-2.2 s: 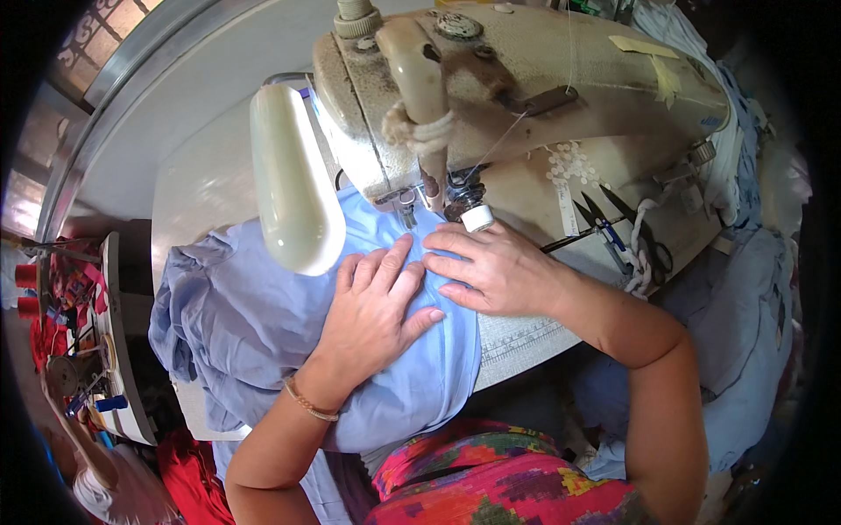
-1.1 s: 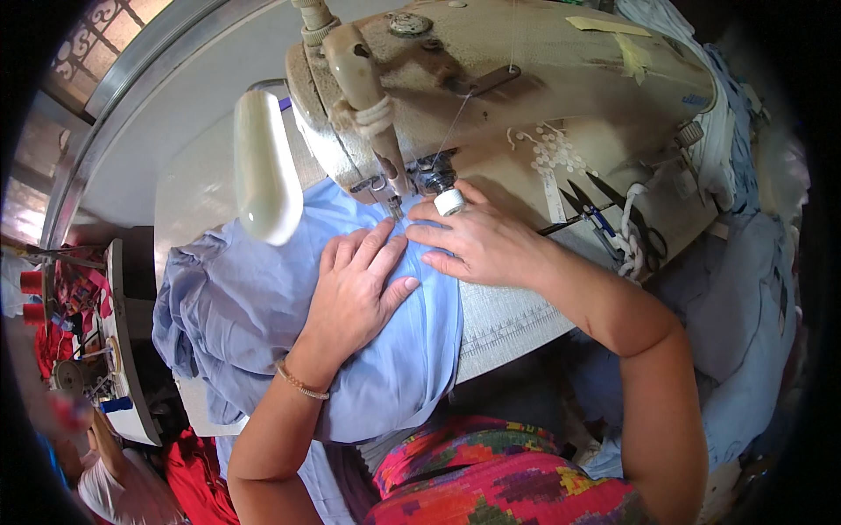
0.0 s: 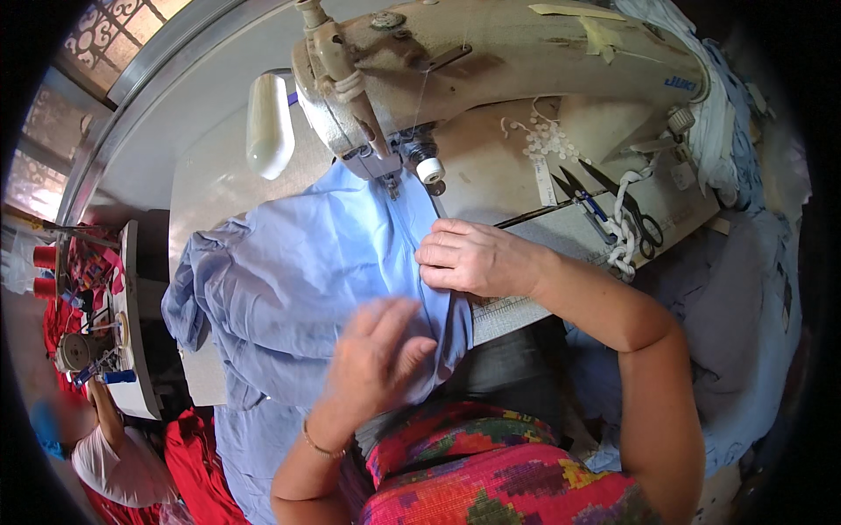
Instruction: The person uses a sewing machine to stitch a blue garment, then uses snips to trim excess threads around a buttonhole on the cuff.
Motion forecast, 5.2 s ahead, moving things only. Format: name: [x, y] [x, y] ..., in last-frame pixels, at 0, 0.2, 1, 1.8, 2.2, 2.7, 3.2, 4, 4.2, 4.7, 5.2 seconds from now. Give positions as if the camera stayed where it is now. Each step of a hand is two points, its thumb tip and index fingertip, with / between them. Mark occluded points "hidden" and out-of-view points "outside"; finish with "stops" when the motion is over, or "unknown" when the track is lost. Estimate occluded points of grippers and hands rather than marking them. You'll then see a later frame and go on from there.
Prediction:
left hand: [432, 338]/[415, 303] [400, 325]/[368, 300] [422, 309]/[408, 260] [421, 307]/[411, 261] [417, 307]/[403, 268] [406, 326]/[391, 284] [434, 367]/[438, 348] [432, 352]/[424, 337] [420, 348]/[395, 321] [436, 341]/[422, 299] [432, 341]/[420, 298]
right hand: [441, 279]/[437, 272] [445, 284]/[439, 278] [444, 289]/[438, 281] [434, 274]/[431, 259] [427, 273]/[423, 254] [431, 276]/[425, 265] [438, 280]/[427, 267] [445, 304]/[432, 294] [451, 314]/[437, 304] [454, 321]/[442, 310] [457, 307]/[440, 295]

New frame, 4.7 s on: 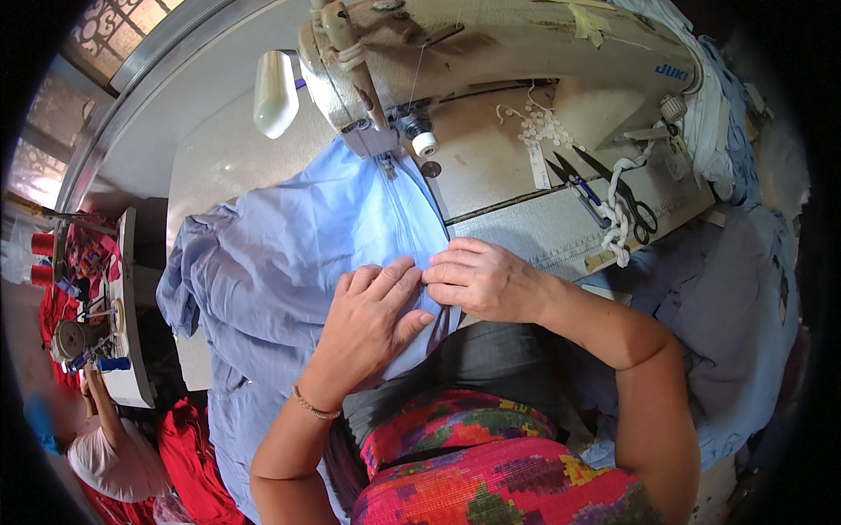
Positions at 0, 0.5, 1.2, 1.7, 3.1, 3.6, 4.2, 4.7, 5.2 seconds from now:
light blue shirt: [313, 269] [311, 267] [307, 266] [305, 263] [306, 264] [302, 257] [305, 257] [300, 265] [302, 253]
left hand: [432, 319]/[418, 277] [428, 320]/[416, 276] [431, 324]/[417, 279] [413, 275]/[403, 227] [417, 257]/[398, 202] [406, 242]/[390, 191] [413, 263]/[399, 213] [416, 256]/[395, 205] [412, 271]/[393, 218]
right hand: [450, 300]/[438, 289] [452, 287]/[436, 275] [433, 276]/[424, 257] [436, 278]/[427, 263] [434, 260]/[426, 243] [427, 240]/[418, 226] [426, 239]/[415, 222] [427, 232]/[412, 215] [421, 219]/[406, 204]

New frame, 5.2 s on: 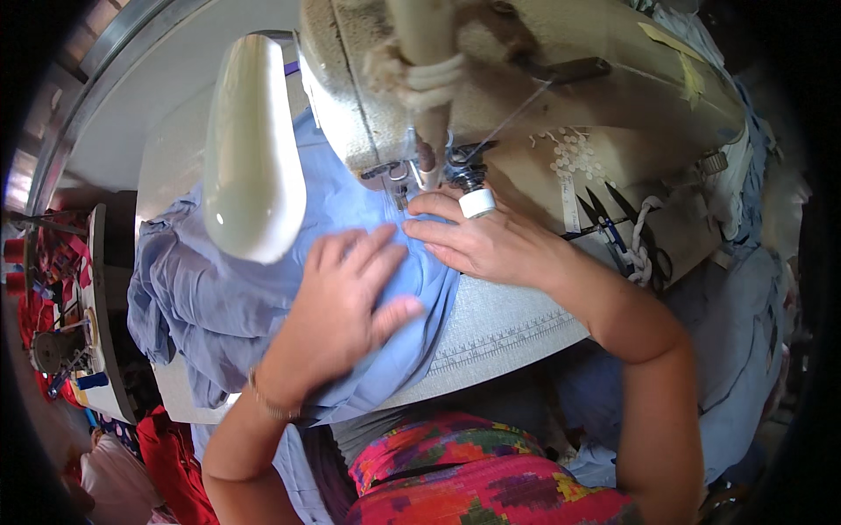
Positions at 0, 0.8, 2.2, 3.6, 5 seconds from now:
light blue shirt: [289, 291] [294, 287] [289, 293] [279, 293] [278, 270]
left hand: [422, 321]/[400, 253] [433, 361]/[422, 341] [419, 305]/[404, 247] [409, 269]/[393, 218] [407, 262]/[397, 223]
right hand: [432, 251]/[414, 233] [452, 278]/[441, 273] [441, 273]/[424, 248] [436, 242]/[412, 220] [444, 242]/[416, 222]

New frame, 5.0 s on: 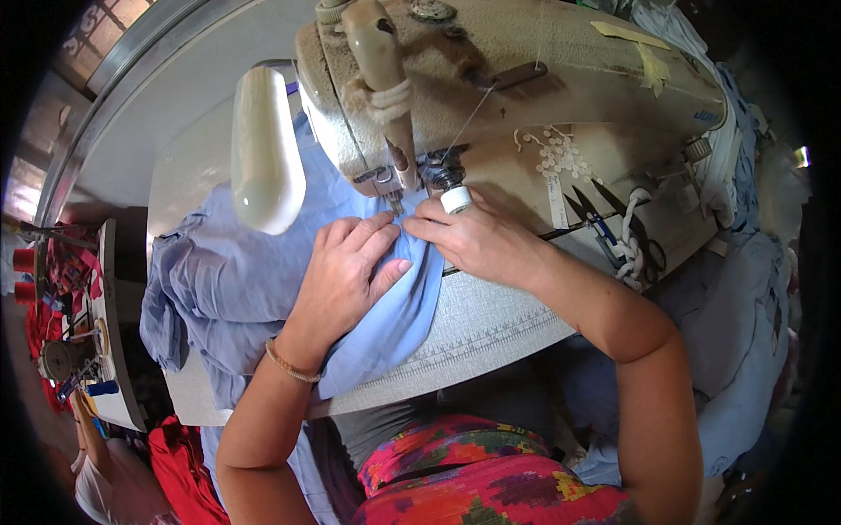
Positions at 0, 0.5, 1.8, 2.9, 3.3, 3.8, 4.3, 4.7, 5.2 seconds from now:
light blue shirt: [286, 276] [277, 276] [265, 276] [245, 272] [269, 316] [289, 353] [303, 366] [307, 368] [279, 415]
left hand: [406, 265]/[395, 229] [403, 259]/[392, 226] [365, 269]/[340, 214] [381, 267]/[396, 254] [408, 376]/[410, 358] [458, 413]/[459, 404] [305, 324]/[293, 304] [304, 342]/[299, 332] [277, 474]/[250, 464]
right hand: [440, 246]/[413, 228] [586, 210]/[586, 190] [717, 101]/[704, 96] [418, 156]/[410, 158] [428, 310]/[407, 272] [410, 337]/[388, 283] [470, 415]/[432, 403] [431, 322]/[419, 309] [334, 346]/[328, 331]

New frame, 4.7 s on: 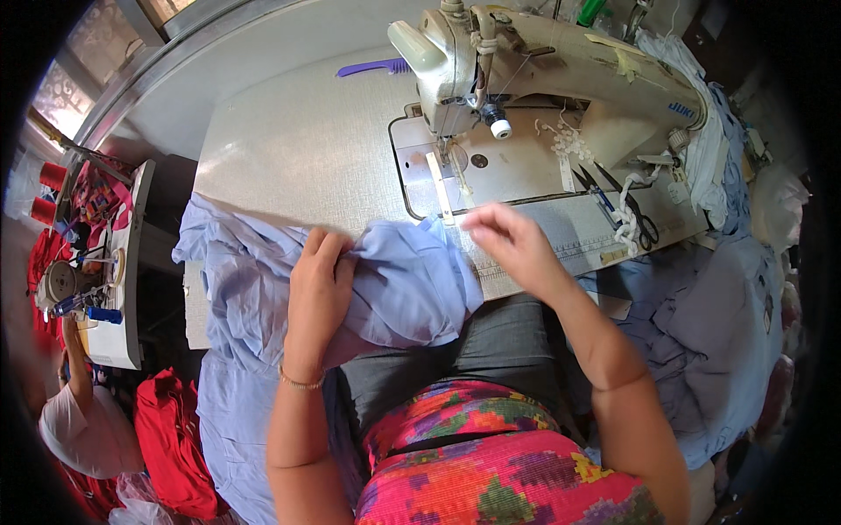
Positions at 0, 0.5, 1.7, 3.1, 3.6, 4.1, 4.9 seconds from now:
light blue shirt: [344, 286] [313, 320] [481, 257] [430, 267] [425, 270] [460, 272] [494, 282]
left hand: [347, 261]/[345, 249] [303, 370]/[272, 363] [180, 214]/[164, 196] [301, 222]/[302, 201] [300, 220]/[299, 203] [461, 397]/[478, 369] [481, 406]/[488, 384]
right hand: [465, 244]/[455, 235] [372, 270]/[369, 256] unknown

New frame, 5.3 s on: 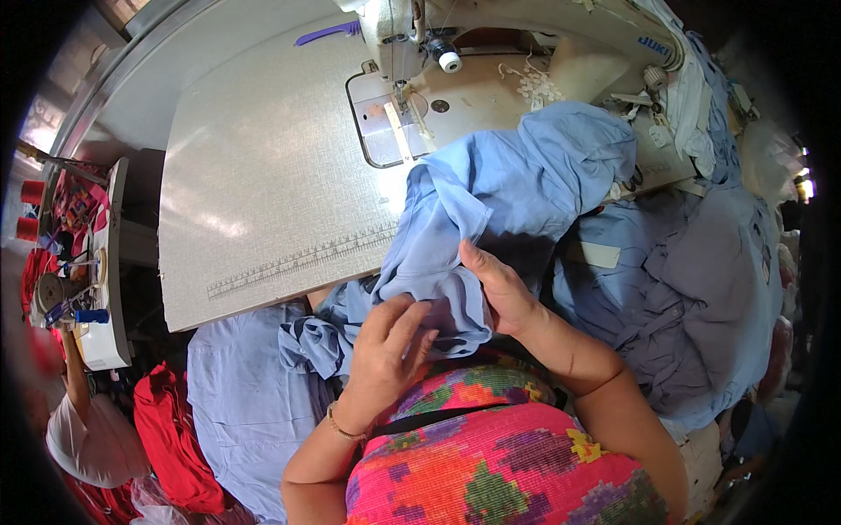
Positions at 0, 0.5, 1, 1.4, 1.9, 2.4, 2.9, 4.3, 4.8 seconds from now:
light blue shirt: [467, 226] [476, 220] [478, 228] [474, 233] [467, 237] [436, 223] [422, 232] [427, 243] [426, 246]
left hand: [429, 334]/[424, 306] [403, 301]/[396, 276] [420, 300]/[415, 267] [377, 305]/[380, 302] [375, 310]/[369, 301] [345, 297]/[356, 272] [334, 309]/[357, 283] [373, 312]/[378, 301] [379, 311]/[380, 311]
right hand: [466, 238]/[428, 257] [475, 223]/[434, 237] [488, 211]/[435, 228] [506, 200]/[456, 206] [494, 207]/[452, 207] [420, 258]/[402, 218] [384, 312]/[380, 262] [406, 285]/[394, 279] [408, 291]/[394, 285]

